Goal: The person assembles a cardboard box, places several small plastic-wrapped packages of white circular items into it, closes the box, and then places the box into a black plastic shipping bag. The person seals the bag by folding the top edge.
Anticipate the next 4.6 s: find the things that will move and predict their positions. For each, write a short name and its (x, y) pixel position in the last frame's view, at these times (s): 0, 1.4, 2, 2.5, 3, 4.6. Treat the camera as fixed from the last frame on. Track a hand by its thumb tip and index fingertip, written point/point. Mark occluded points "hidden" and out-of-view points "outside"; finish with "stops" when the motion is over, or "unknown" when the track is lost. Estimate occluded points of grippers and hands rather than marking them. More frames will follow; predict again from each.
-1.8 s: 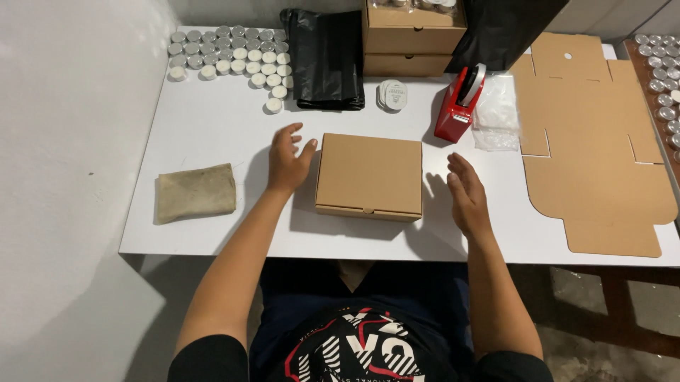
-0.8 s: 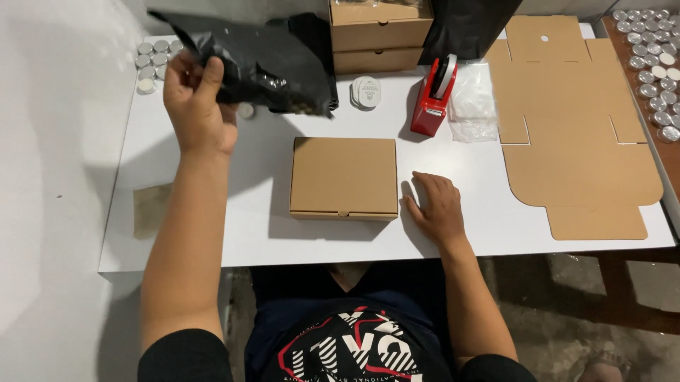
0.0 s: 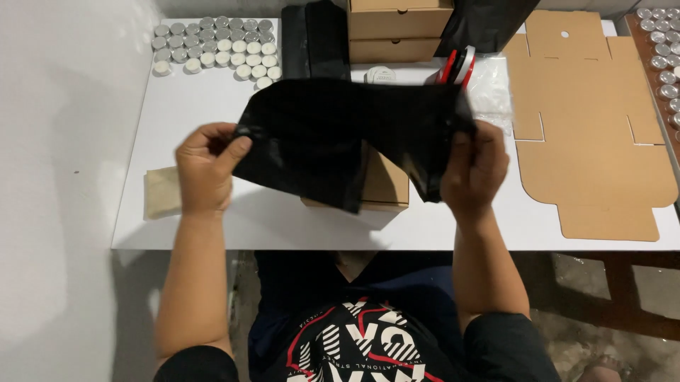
closed brown cardboard box: (370, 178) (370, 178) (370, 178) (333, 183) (336, 189) (416, 196)
black plastic shipping bag: (353, 133) (293, 257) (249, 224) (254, 214) (242, 220) (315, 74)
left hand: (251, 137)/(234, 129) (320, 215)/(319, 182) (212, 187)/(212, 181) (212, 175)/(213, 167) (267, 162)/(265, 153) (242, 6)/(240, 6)
right hand: (464, 132)/(458, 130) (343, 230)/(344, 217) (393, 223)/(392, 142) (374, 231)/(364, 143) (379, 251)/(370, 163) (455, 237)/(467, 197)

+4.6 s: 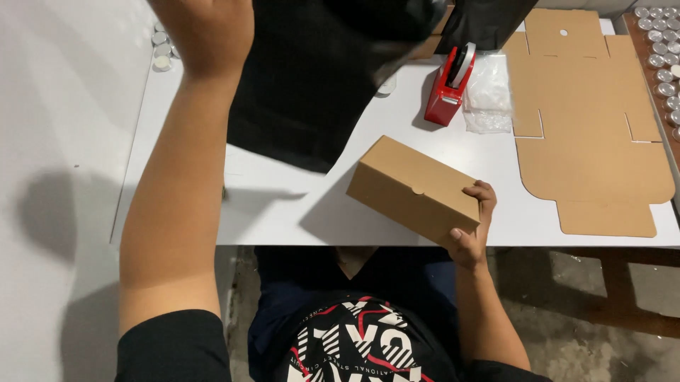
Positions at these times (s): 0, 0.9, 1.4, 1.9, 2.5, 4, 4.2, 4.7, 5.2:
closed brown cardboard box: (414, 192) (474, 188) (480, 205) (445, 202) (423, 233) (396, 190) (392, 191) (389, 203) (383, 206)
black plastic shipping bag: (313, 69) (227, 23) (284, 124) (290, 138) (296, 143) (283, 138) (283, 137) (286, 137) (281, 141)
left hand: (239, 1)/(237, 0) outside/(179, 18) (319, 192)/(317, 206) (317, 201)/(320, 193) (332, 213)/(344, 197) (332, 210)/(322, 181) (338, 213)/(320, 182) (338, 206)/(335, 184) (353, 164)/(356, 156)
right hand: (453, 233)/(465, 194) (506, 236)/(531, 211) (523, 260)/(538, 211) (479, 265)/(496, 212) (481, 271)/(466, 216) (422, 255)/(449, 206) (400, 259)/(437, 219) (392, 267)/(428, 234) (387, 266)/(422, 232)

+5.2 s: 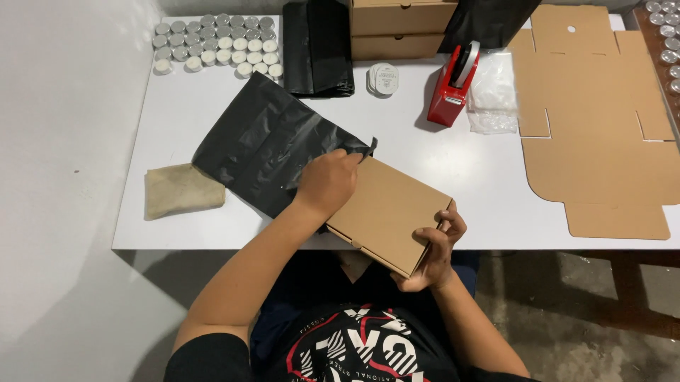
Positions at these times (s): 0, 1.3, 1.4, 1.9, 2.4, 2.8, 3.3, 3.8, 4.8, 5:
closed brown cardboard box: (382, 212) (368, 228) (368, 227) (368, 233) (360, 249) (364, 272) (355, 270) (356, 297) hidden hidden
black plastic shipping bag: (279, 146) (304, 149) (303, 147) (302, 155) (322, 157) (350, 181) (343, 181) (357, 199) (343, 169) (344, 179)
left hand: (352, 169)/(355, 160) (324, 237)/(316, 231) (322, 238)/(311, 233) (317, 243)/(315, 249) (299, 248)/(306, 243) (297, 257)/(302, 257) (299, 266)/(297, 253) (300, 276)/(307, 270) (300, 242)/(299, 242) (316, 249)/(302, 254)
right hand: (387, 273)/(422, 238) (374, 289)/(416, 248) (411, 259)/(439, 223) (392, 190)/(384, 179) (400, 209)/(398, 205) (414, 234)/(414, 231) (410, 239)/(408, 243) (414, 269)/(412, 274) (369, 251)/(405, 242) (380, 241)/(411, 253)

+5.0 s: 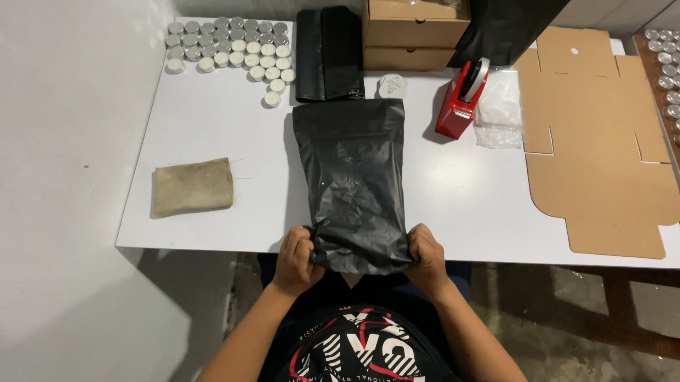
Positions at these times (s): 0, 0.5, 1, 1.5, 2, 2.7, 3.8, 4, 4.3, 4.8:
black plastic shipping bag: (355, 186) (354, 207) (353, 198) (354, 194) (356, 196) (354, 206) (361, 207) stops
left hand: (327, 254)/(312, 259) (310, 275)/(304, 276) (355, 269)/(361, 273) (371, 284)/(363, 293) (357, 281)/(366, 281) (313, 203)/(300, 193) (318, 207)/(322, 214) (315, 209)/(323, 213) (313, 199)/(320, 203) (306, 189)/(316, 193)
right hand: (388, 249)/(418, 262) (397, 284)/(415, 297) (354, 336)/(368, 334) (370, 326)/(376, 325) (390, 319)/(392, 316) (399, 201)/(403, 185) (396, 189)/(394, 175) (401, 182)/(394, 174) (394, 193)/(394, 176) (407, 194)/(404, 175)

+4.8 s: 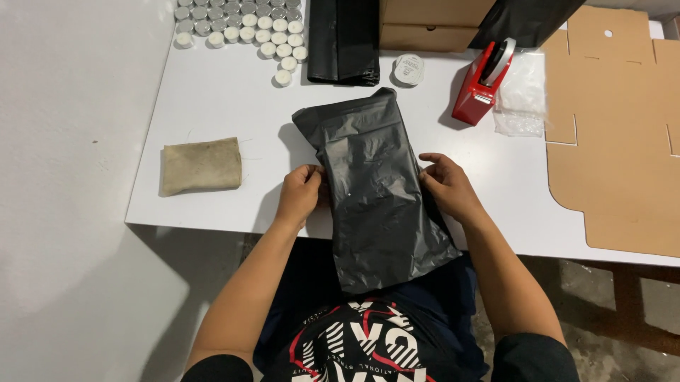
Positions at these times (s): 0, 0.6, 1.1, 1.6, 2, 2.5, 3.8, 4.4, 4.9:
black plastic shipping bag: (374, 191) (365, 191) (363, 191) (364, 191) (363, 190) (365, 189) (366, 189) (365, 196) (385, 153)
left hand: (317, 170)/(327, 175) (309, 170)/(311, 177) (312, 171)/(316, 184) (310, 176)/(313, 183) (314, 183)/(307, 175) (309, 190)/(311, 184) (305, 234)/(310, 220) (312, 236)/(317, 230) (300, 110)/(298, 121)
right hand: (421, 179)/(419, 159) (416, 184)/(418, 162) (410, 188)/(414, 169) (414, 187)/(414, 168) (416, 187)/(417, 171) (416, 188)/(412, 173) (444, 217)/(444, 192) (429, 219)/(427, 224) (487, 126)/(484, 125)

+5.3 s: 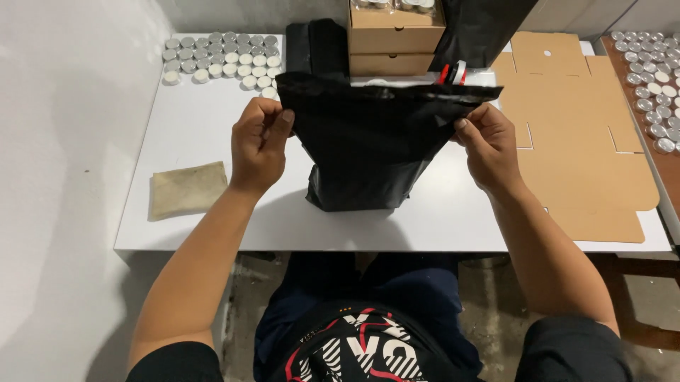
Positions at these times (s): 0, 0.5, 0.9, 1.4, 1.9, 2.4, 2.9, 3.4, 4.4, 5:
black plastic shipping bag: (372, 140) (376, 141) (376, 172) (369, 169) stops
left hand: (284, 113)/(287, 123) (321, 139)/(308, 117) (290, 174)/(293, 181) (291, 196)/(291, 200) (313, 204)/(288, 181) (317, 201)/(305, 209) (313, 198)/(301, 209) (313, 198)/(306, 206) (313, 197)/(308, 202) (316, 198)/(313, 200)
right hand: (461, 120)/(457, 120) (447, 126)/(464, 92) (448, 166)/(452, 173) (435, 188)/(434, 188) (427, 193)/(452, 172) (423, 182)/(439, 171) (464, 141)/(463, 132) (444, 103)/(440, 110) (432, 138)/(431, 146) (379, 215)/(376, 210)

